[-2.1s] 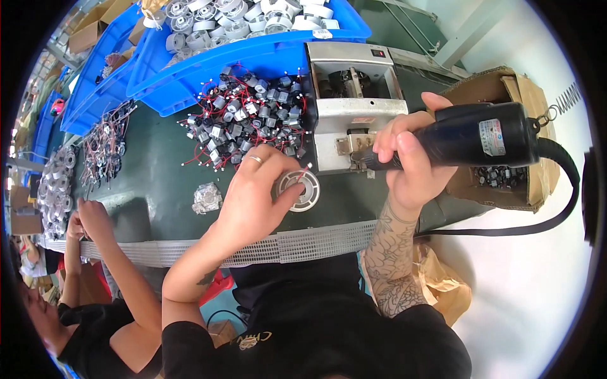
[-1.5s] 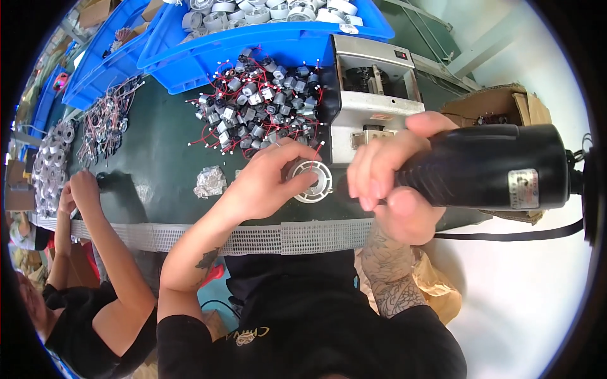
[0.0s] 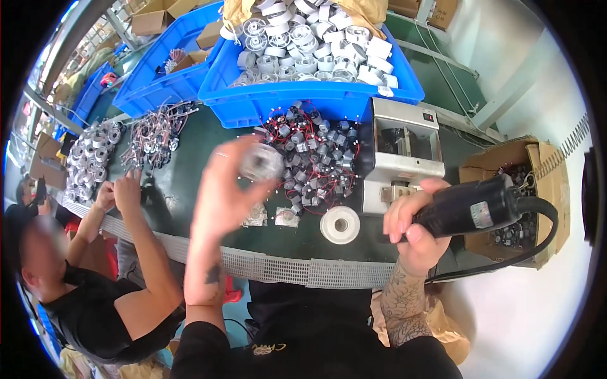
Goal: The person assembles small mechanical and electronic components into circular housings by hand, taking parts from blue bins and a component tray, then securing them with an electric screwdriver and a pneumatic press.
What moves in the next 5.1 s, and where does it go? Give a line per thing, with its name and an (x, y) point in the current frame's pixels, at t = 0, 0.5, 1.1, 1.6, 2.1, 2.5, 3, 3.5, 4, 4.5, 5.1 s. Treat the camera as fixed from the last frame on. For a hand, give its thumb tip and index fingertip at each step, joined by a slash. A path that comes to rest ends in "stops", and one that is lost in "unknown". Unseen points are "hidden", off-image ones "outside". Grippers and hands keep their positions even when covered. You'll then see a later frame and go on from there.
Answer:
black electric screwdriver: (460, 210) (434, 203) (442, 198) (450, 204) (439, 193) (447, 196) (462, 198) (485, 203) (476, 193) (447, 211) (434, 222)
round white plastic housing: (261, 162) (188, 157) (188, 157) (188, 157) hidden hidden hidden hidden hidden hidden hidden
round white plastic housing: hidden hidden (344, 62) (341, 224) (344, 224) (344, 224) (344, 224) (342, 223) (340, 223) stops
small motor with red wires: hidden hidden hidden hidden hidden (284, 120) (336, 219) (337, 222) stops
left hand: (269, 186)/(258, 144) (289, 72)/(285, 65) (337, 66)/(320, 52) (336, 220)/(335, 209) (286, 119)/(290, 113) (292, 126)/(289, 124) (341, 220)/(343, 212) (338, 216)/(339, 207) (342, 223)/(343, 209) (346, 222)/(347, 210) (347, 223)/(348, 210)
right hand: (412, 230)/(425, 171) (377, 222)/(398, 176) (384, 214)/(402, 169) (389, 221)/(409, 171) (382, 212)/(400, 166) (386, 215)/(405, 167) (399, 212)/(420, 166) (443, 193)/(465, 157) (429, 197)/(448, 158) (386, 233)/(406, 159) (361, 232)/(380, 170)

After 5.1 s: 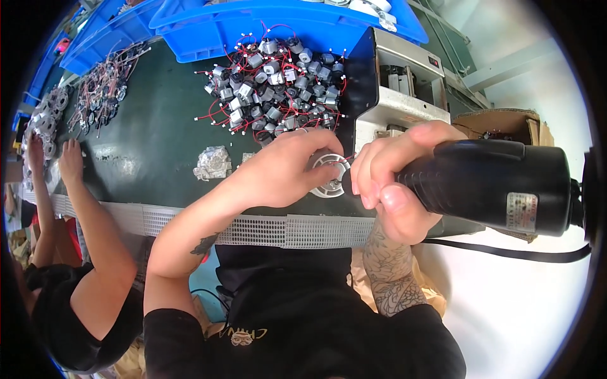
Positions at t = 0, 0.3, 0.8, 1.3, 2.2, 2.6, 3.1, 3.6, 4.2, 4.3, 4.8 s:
black electric screwdriver: (482, 184) (492, 177) (477, 173) (430, 140) (477, 163) (469, 157) (470, 153) (485, 164) (504, 161) (503, 160) (515, 183)
round white plastic housing: (329, 175) (328, 172) (151, 97) hidden hidden hidden hidden hidden hidden hidden hidden
small motor with red wires: (328, 174) (327, 172) (152, 101) hidden hidden hidden hidden hidden hidden hidden hidden
small motor with red wires: hidden hidden hidden hidden hidden hidden (292, 59) (330, 169) (324, 168) stops
left hand: (336, 172)/(336, 157) (330, 176)/(333, 150) (164, 102)/(148, 83) outside (325, 167)/(306, 168) (308, 56)/(283, 64) (313, 64)/(296, 51) (340, 191)/(335, 171) (332, 171)/(335, 156) (331, 172)/(333, 159) (332, 164)/(334, 150)
right hand: (378, 187)/(416, 105) (449, 201)/(460, 106) (417, 185)/(435, 122) (376, 158)/(397, 107) (407, 170)/(437, 118) (403, 168)/(429, 116) (394, 162)/(424, 113) (427, 163)/(446, 111) (449, 139)/(477, 110) (449, 138)/(475, 111) (475, 201)/(483, 108)

